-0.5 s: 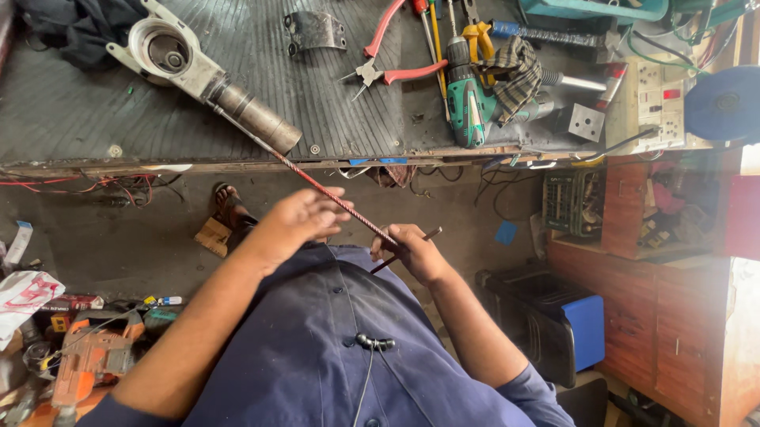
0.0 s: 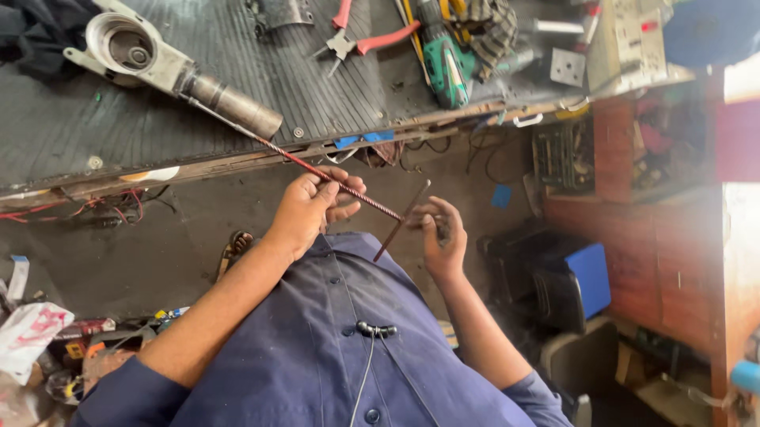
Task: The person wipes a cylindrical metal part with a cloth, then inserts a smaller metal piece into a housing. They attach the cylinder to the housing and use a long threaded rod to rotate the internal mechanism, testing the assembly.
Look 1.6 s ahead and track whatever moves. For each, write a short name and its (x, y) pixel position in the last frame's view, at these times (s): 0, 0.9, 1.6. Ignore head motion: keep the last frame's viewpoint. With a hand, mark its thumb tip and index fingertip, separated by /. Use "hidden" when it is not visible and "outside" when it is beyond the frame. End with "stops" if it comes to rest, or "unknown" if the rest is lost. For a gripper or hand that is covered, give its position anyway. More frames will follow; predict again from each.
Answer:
right hand: (421, 216)/(426, 196) (401, 240)/(410, 221) (406, 219)/(404, 226)

